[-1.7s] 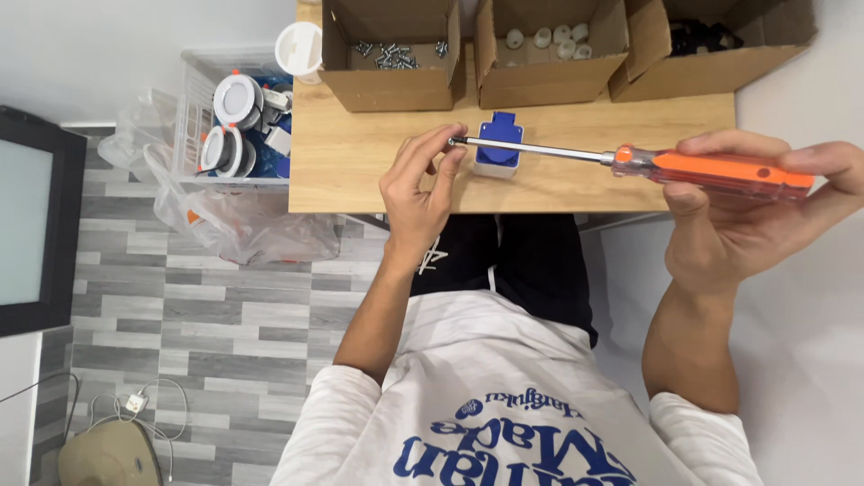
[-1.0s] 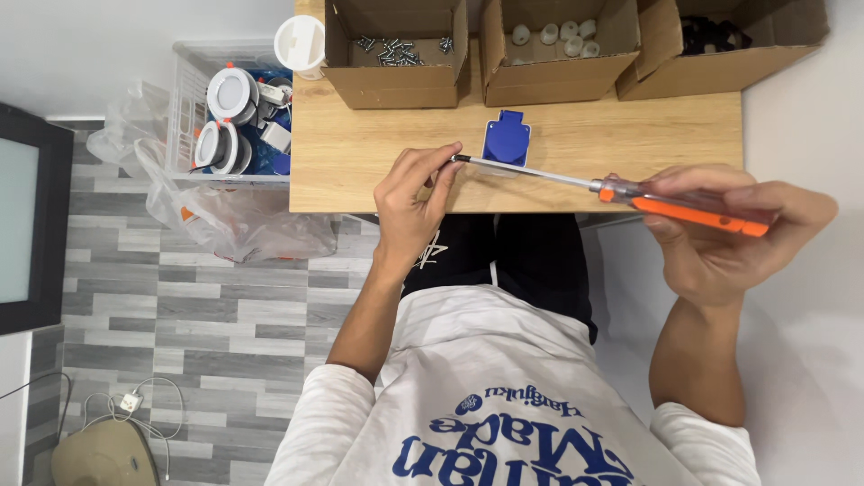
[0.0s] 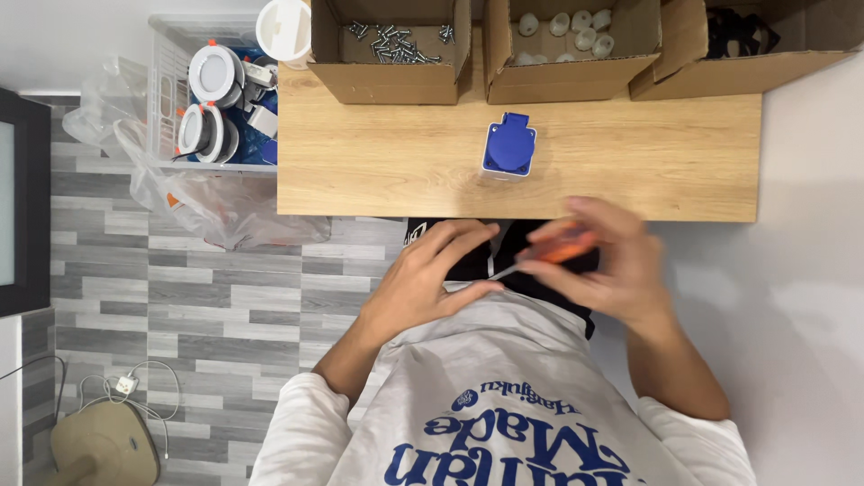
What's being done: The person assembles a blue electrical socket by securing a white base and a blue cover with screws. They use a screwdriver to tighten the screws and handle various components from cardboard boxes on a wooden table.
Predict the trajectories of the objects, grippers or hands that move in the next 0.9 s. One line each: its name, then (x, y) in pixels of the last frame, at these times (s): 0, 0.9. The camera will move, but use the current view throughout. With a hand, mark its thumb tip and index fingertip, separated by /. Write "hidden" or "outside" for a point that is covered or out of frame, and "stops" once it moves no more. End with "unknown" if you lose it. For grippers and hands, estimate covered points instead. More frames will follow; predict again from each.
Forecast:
orange-handled screwdriver: (532, 257) (381, 171)
small metal screw: (454, 190) (477, 228)
left hand: (503, 291)/(500, 237) (416, 178)/(272, 66)
right hand: (529, 277)/(571, 206) (498, 189)/(512, 110)

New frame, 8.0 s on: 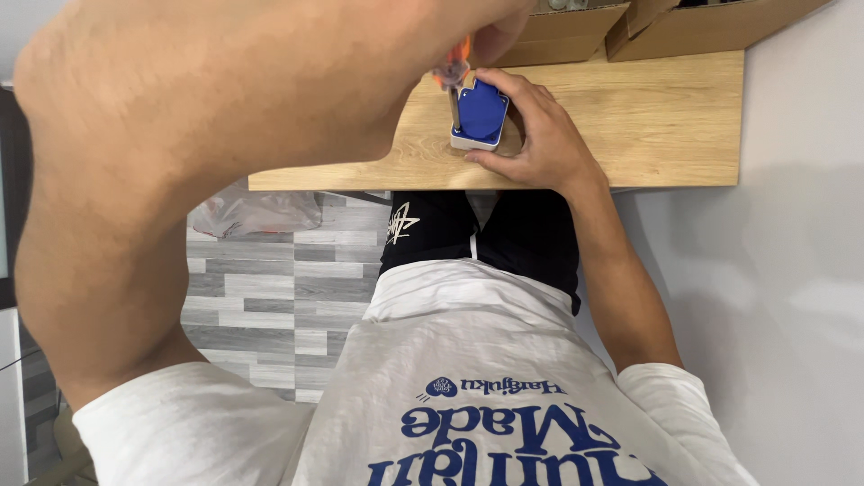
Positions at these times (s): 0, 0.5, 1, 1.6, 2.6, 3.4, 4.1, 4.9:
orange-handled screwdriver: hidden (448, 69) (448, 67) (445, 64) (469, 56) (235, 95) outside outside
right hand: (471, 166)/(481, 81) (471, 164)/(482, 81) (471, 165)/(485, 83) (473, 167)/(482, 82) (476, 170)/(488, 101) (482, 175)/(487, 97) stops

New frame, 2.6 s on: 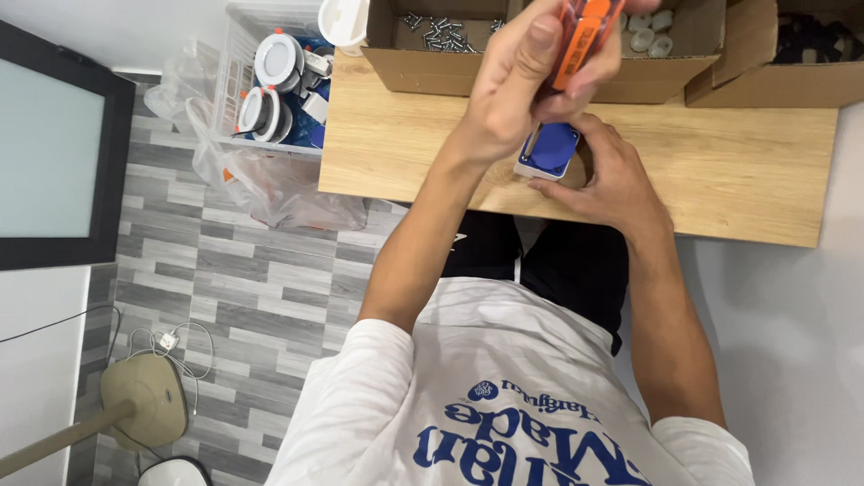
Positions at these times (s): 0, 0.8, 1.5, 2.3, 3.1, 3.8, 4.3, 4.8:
orange-handled screwdriver: (556, 84) (353, 101) outside outside (401, 116) (431, 195) (437, 205) (435, 203)
small metal screw: hidden hidden hidden hidden (591, 101) (589, 190) (589, 203) (584, 206)
left hand: (553, 30)/(634, 24) (245, 78)/outside outside outside (330, 138)/(242, 112) (373, 206)/(307, 188) (381, 216)/(317, 197) (383, 210)/(319, 189)
right hand: (534, 190)/(556, 125) (539, 196)/(556, 122) (529, 192)/(552, 122) (527, 190)/(550, 119) (588, 173)/(614, 130) (594, 199)/(597, 191) (598, 210)/(596, 203) (588, 214)/(588, 209)

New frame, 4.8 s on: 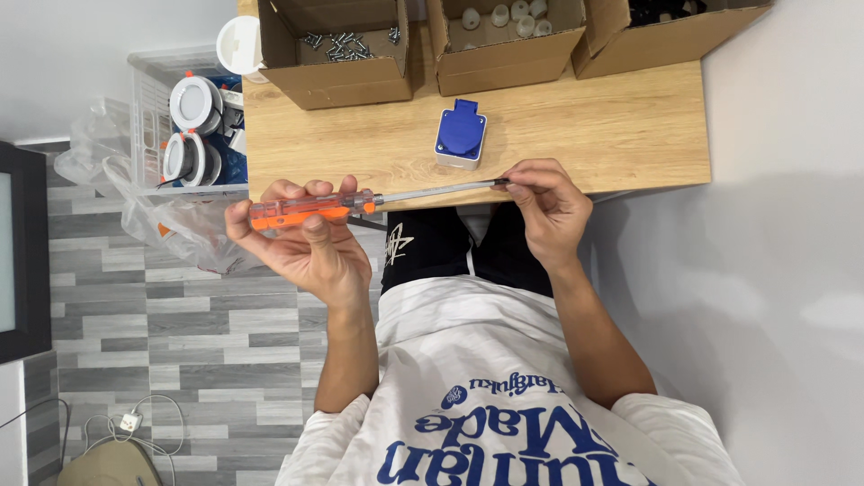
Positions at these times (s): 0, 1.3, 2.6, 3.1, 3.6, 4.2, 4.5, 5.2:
orange-handled screwdriver: (365, 203) (511, 99) (504, 81) (505, 76) (495, 88) (516, 84) (513, 80) (503, 80)
blue and white electrical socket: (460, 135) (460, 135) (462, 174) stops
small metal screw: (509, 181) (517, 209) (456, 150) (465, 153) (457, 151) (470, 154) stops
left hand: (313, 218)/(243, 209) (526, 136)/(483, 0) (494, 217)/(466, 162) (496, 216)/(483, 161) stops
right hand: (514, 188)/(513, 184) (508, 145)/(543, 42) (521, 91)/outside (486, 72)/(548, 7) (510, 77)/(500, 42) (470, 60)/(564, 38) (444, 86)/(540, 28) (481, 76)/(528, 55)

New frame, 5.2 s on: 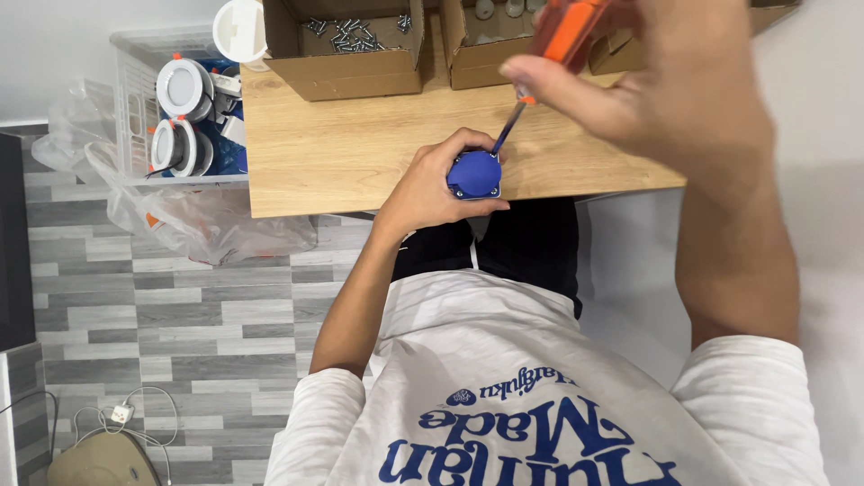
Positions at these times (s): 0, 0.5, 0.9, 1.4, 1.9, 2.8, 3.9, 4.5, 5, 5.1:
orange-handled screwdriver: (535, 78) (539, 82) (539, 83) (537, 94) (542, 100) (532, 87) (526, 90) (536, 93) stops
right hand: (511, 73)/(563, 52) (559, 80)/(533, 36) (518, 102)/(563, 56) (483, 60)/(552, 19) (564, 103)/(529, 36) (517, 102)/(526, 39) (525, 94)/(506, 38) (491, 65)/(543, 30) (539, 126)/(532, 27) (522, 134)/(534, 23)

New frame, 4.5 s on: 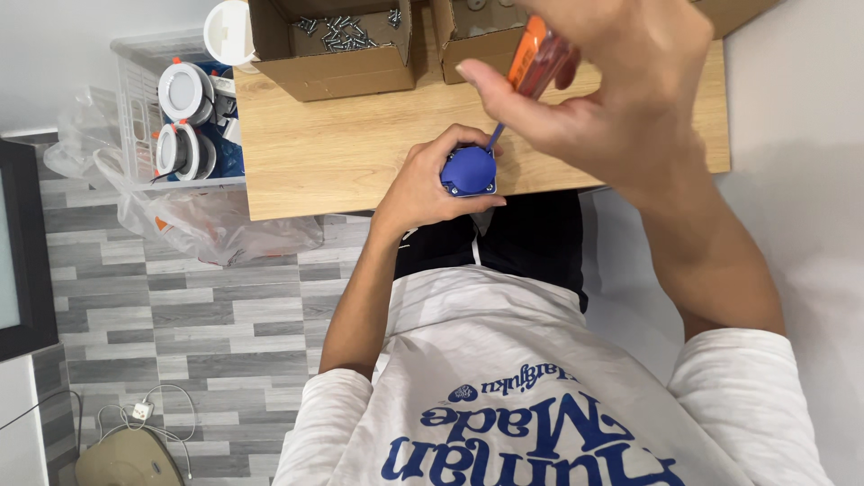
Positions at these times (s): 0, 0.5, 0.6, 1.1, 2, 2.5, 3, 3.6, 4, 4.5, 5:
orange-handled screwdriver: (521, 86) (524, 97) (523, 92) (524, 97) (515, 96) (520, 79) (590, 56) (580, 175) (554, 210) (567, 209) (576, 218)
blue and white electrical socket: (468, 170) (468, 170) (468, 171) (471, 172) (470, 173) (474, 177) (473, 176) (472, 161) (509, 181) (514, 191) (506, 201)
left hand: (508, 213)/(491, 156) (508, 211)/(492, 154) (507, 211)/(491, 154) (508, 213)/(493, 156) (508, 211)/(492, 157) (515, 210)/(490, 156) (513, 208)/(491, 158) (508, 185)/(478, 130) (521, 235)/(507, 175) (521, 262)/(501, 151) (512, 244)/(508, 174)
right hand: (475, 58)/(524, 20) (524, 121)/(510, 18) (508, 130)/(512, 13) (481, 62)/(523, 30) (489, 131)/(534, 52) (476, 86)/(551, 36) (635, 16)/(648, 45) (583, 120)/(565, 137) (580, 164)/(530, 192) (528, 222)/(538, 182) (528, 240)/(543, 147)

